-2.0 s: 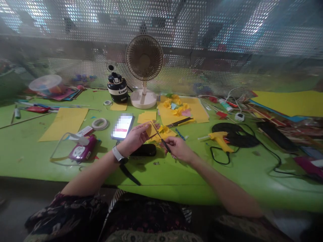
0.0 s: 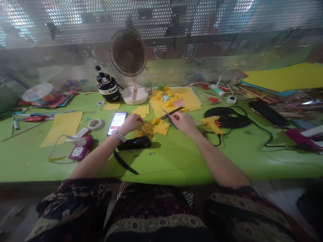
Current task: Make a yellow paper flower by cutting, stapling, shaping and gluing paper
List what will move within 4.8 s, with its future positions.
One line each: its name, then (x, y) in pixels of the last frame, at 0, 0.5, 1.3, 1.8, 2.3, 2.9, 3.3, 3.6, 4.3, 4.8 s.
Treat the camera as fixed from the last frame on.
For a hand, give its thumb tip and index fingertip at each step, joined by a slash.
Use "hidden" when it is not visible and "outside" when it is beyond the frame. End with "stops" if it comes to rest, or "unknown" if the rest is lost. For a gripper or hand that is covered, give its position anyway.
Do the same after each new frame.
blue-handled needle tool: hidden hidden (174, 121) (171, 118) (172, 122) (157, 118) (158, 117) (160, 116) (157, 117) (152, 120)
left hand: (143, 124)/(143, 124) (144, 119)/(143, 119) (143, 121)/(142, 120) (143, 120)/(142, 120) (145, 123)/(144, 121) (147, 123)/(146, 122) (148, 125)/(148, 122) (149, 125)/(149, 123) (145, 120)/(145, 120) (144, 120)/(144, 119)
right hand: (171, 117)/(171, 119) (171, 125)/(173, 122) (174, 123)/(174, 119) (172, 123)/(171, 119) (168, 121)/(166, 121) (143, 120)/(151, 120) (146, 119)/(153, 119) (148, 117)/(154, 117) (158, 112)/(154, 117) (150, 120)/(148, 122)

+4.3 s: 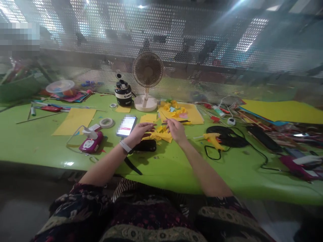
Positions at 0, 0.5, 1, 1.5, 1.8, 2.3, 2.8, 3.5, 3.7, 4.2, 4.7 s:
blue-handled needle tool: (165, 124) (160, 126) (161, 126) (161, 126) (161, 127) (161, 129) stops
right hand: (167, 120)/(163, 124) (159, 126)/(156, 128) (159, 126)/(157, 129) (159, 127)/(159, 132) (158, 128)/(158, 133) (155, 129)/(153, 128) (155, 131)/(151, 127) (156, 129)/(153, 127) (157, 129)/(154, 127) (155, 130)/(153, 127) (154, 130)/(153, 128)

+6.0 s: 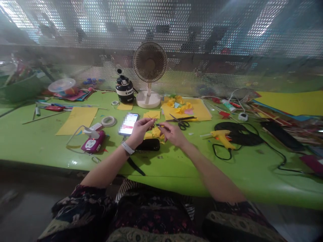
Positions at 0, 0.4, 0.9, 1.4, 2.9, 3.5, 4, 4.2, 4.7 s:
thin yellow paper strip: (155, 121) (154, 120) (155, 120) (155, 120) (153, 118) (151, 117) (148, 115) (150, 117) (157, 124)
left hand: (156, 120)/(154, 122) (155, 120)/(153, 122) (155, 120)/(153, 123) (155, 121)/(155, 121) (154, 118)/(152, 120) (151, 116)/(150, 118) (147, 113)/(146, 115) (150, 115)/(149, 117) (158, 122)/(155, 127)
right hand: (158, 128)/(156, 126) (158, 127)/(157, 128) (156, 128)/(157, 127) (159, 125)/(158, 128) (158, 127)/(157, 129) (157, 128)/(157, 130) (160, 125)/(160, 127) (166, 120)/(165, 123) (157, 126)/(162, 126)

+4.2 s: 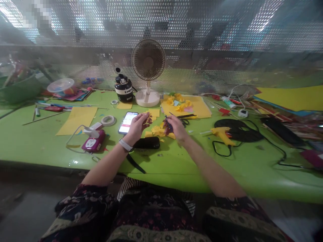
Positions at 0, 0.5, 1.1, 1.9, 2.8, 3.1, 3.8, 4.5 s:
blue-handled needle tool: (167, 121) (166, 123) (168, 121) (176, 117) (168, 118) (163, 122) stops
thin yellow paper strip: (150, 116) (157, 123) (158, 123) (162, 126) (156, 121) stops
left hand: (149, 114)/(148, 116) (157, 121)/(154, 126) (158, 123)/(156, 126) (163, 128)/(162, 127) (158, 121)/(156, 122) stops
right hand: (165, 119)/(165, 121) (157, 125)/(161, 125) (159, 122)/(162, 122) (165, 117)/(171, 119) (164, 117)/(167, 124) (159, 122)/(163, 127) stops

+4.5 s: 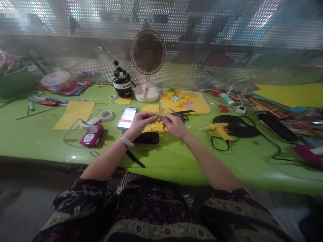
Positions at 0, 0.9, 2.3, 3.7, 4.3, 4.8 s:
left hand: (158, 118)/(156, 118) (158, 118)/(157, 118) (154, 113)/(153, 114) stops
right hand: (159, 116)/(162, 124) (160, 119)/(159, 125) (157, 120)/(157, 119) stops

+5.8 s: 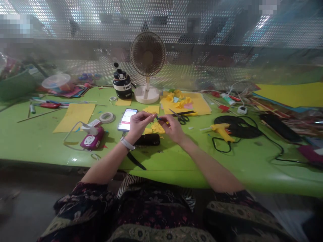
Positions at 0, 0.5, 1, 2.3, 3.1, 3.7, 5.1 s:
blue-handled needle tool: (161, 120) (161, 120) (161, 119) (173, 117) (172, 124) (173, 120) (183, 126)
thin yellow paper strip: (154, 116) (155, 116) (156, 116) (155, 115) (158, 121) (158, 121) (155, 119)
left hand: (155, 116)/(153, 118) (156, 117)/(154, 117) (157, 118)/(155, 117) (155, 117)/(152, 117) (159, 124)/(156, 122) (159, 123)/(158, 122) (157, 119)/(154, 119)
right hand: (158, 121)/(157, 121) (159, 122)/(158, 121) (159, 121)/(157, 120) (161, 117)/(163, 118) (160, 119)/(161, 121) (162, 118)/(164, 119) (192, 114)/(193, 115)

